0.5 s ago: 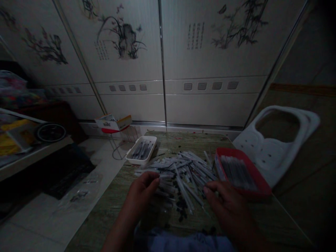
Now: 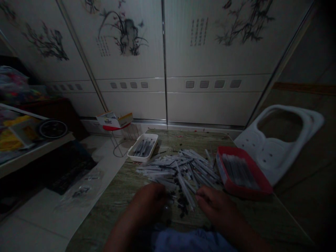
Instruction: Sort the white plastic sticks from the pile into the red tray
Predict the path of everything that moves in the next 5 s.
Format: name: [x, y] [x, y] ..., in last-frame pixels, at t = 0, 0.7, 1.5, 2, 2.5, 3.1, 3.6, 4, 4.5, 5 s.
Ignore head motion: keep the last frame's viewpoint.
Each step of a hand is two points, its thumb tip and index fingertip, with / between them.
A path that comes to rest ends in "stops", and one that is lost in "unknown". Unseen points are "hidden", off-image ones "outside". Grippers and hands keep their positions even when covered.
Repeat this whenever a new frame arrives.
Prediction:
left hand: [162, 202]/[166, 203] [168, 201]/[169, 205] [156, 171]/[155, 165] [150, 171]/[148, 166] [152, 170]/[150, 166] [152, 171]/[151, 166] [154, 170]/[152, 166] [152, 171]/[151, 166] [153, 171]/[151, 166] [150, 171]/[148, 165]
right hand: [198, 197]/[199, 205] [195, 204]/[194, 208] [190, 205]/[184, 200] [189, 204]/[183, 202] [198, 195]/[195, 196] [212, 184]/[209, 183] [214, 188]/[212, 188] [211, 194]/[210, 195] stops

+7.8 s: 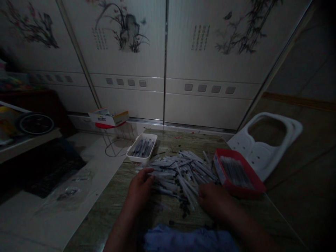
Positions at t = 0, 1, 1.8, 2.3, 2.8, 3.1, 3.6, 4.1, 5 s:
translucent white plastic stick (pen barrel): hidden hidden [181, 172] [186, 178] [171, 178] [161, 173] [160, 173] [170, 175] [170, 174]
left hand: [155, 175]/[154, 170] [187, 197]/[193, 190] [180, 179]/[182, 175] [185, 183]/[188, 182] [170, 174]/[170, 171] [162, 171]/[161, 169] [162, 172]/[161, 170] [174, 174]/[174, 173] [170, 173]/[170, 173]
right hand: [203, 199]/[202, 201] [206, 204]/[201, 199] [213, 211]/[210, 209] [196, 193]/[199, 196] [191, 187]/[192, 193] [196, 202]/[197, 210] [194, 208]/[194, 215] [192, 183]/[192, 187] [197, 207]/[196, 209]

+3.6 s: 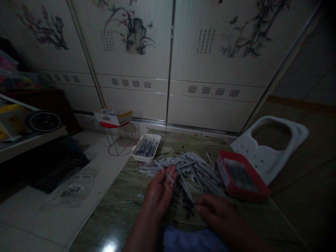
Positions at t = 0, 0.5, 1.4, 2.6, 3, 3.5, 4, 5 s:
translucent white plastic stick (pen barrel): [165, 172] [175, 175] [175, 173] [183, 177] [185, 178] stops
left hand: [167, 171]/[165, 169] [179, 174]/[179, 173] [175, 173]/[175, 173] [181, 175]/[179, 175] [182, 175]/[180, 176] [183, 175]/[181, 177] [185, 175]/[184, 178] [186, 177]/[184, 178]
right hand: [199, 208]/[199, 215] [197, 184]/[197, 187] [201, 208]/[200, 210] [198, 183]/[199, 187] [197, 183]/[197, 188] [196, 185]/[195, 189] [201, 181]/[199, 194] [205, 181]/[200, 196]

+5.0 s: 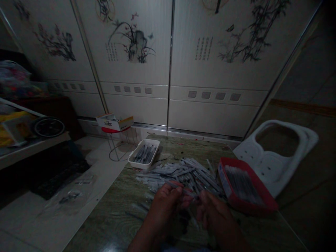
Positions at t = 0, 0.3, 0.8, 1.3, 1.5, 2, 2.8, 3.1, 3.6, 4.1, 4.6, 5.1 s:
translucent white plastic stick (pen barrel): [182, 190] [181, 190] [182, 190] [182, 190] [182, 191] [182, 192] [184, 191] [200, 186] [203, 185] stops
left hand: [181, 187]/[180, 187] [181, 187]/[180, 187] [183, 189]/[182, 189] [183, 190]/[183, 189] [184, 193]/[184, 191] [185, 192]/[186, 191] [190, 196]/[189, 189] [179, 197]/[179, 198] [158, 195]/[161, 193] [150, 194]/[151, 195] [161, 197]/[156, 197] [161, 195]/[161, 196]
right hand: [202, 192]/[198, 209] [201, 193]/[199, 211] [200, 194]/[198, 212] [200, 195]/[200, 211] [202, 195]/[199, 211] [202, 193]/[199, 211] [205, 191]/[203, 200] [217, 187]/[216, 186] stops

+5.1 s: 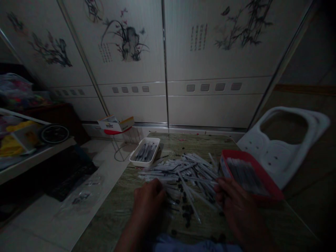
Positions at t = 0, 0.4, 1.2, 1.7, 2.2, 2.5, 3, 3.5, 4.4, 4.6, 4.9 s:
translucent white plastic stick (pen barrel): [203, 181] [200, 184] [192, 188] [192, 190] [186, 191] [181, 194] [182, 194] [183, 194] [185, 196] stops
left hand: [162, 191]/[162, 192] [162, 179]/[160, 175] [170, 186]/[170, 184] [171, 190]/[171, 185] [170, 183]/[169, 181] [169, 180]/[169, 180] [172, 181]/[173, 179] [171, 181]/[173, 178] [174, 180]/[175, 178] stops
right hand: [218, 180]/[218, 181] [216, 181]/[215, 182] [214, 181]/[213, 187] [212, 182]/[212, 189] [205, 187]/[206, 194] [193, 201]/[193, 201] [192, 203]/[188, 200] [192, 206]/[186, 203] stops

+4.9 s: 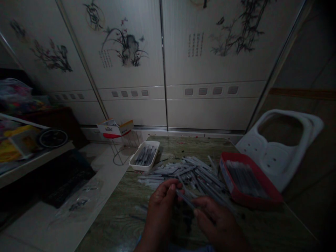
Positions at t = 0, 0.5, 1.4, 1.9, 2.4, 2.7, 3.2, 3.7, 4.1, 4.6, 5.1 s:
translucent white plastic stick (pen barrel): [187, 200] [188, 197] [240, 180] hidden hidden hidden hidden hidden hidden hidden hidden
left hand: [176, 185]/[177, 182] [177, 183]/[176, 179] [169, 179]/[167, 177] [158, 176]/[156, 174] [144, 175]/[143, 173] [151, 179]/[150, 176] [162, 199]/[167, 202] unknown
right hand: [194, 209]/[188, 209] [194, 204]/[188, 202] [241, 183]/[239, 176] [241, 181]/[240, 177] [208, 197]/[207, 198] [192, 215]/[189, 217] [193, 208]/[190, 211] [197, 202]/[195, 206] [199, 203]/[191, 196] [207, 205]/[201, 203] [210, 216]/[206, 216]

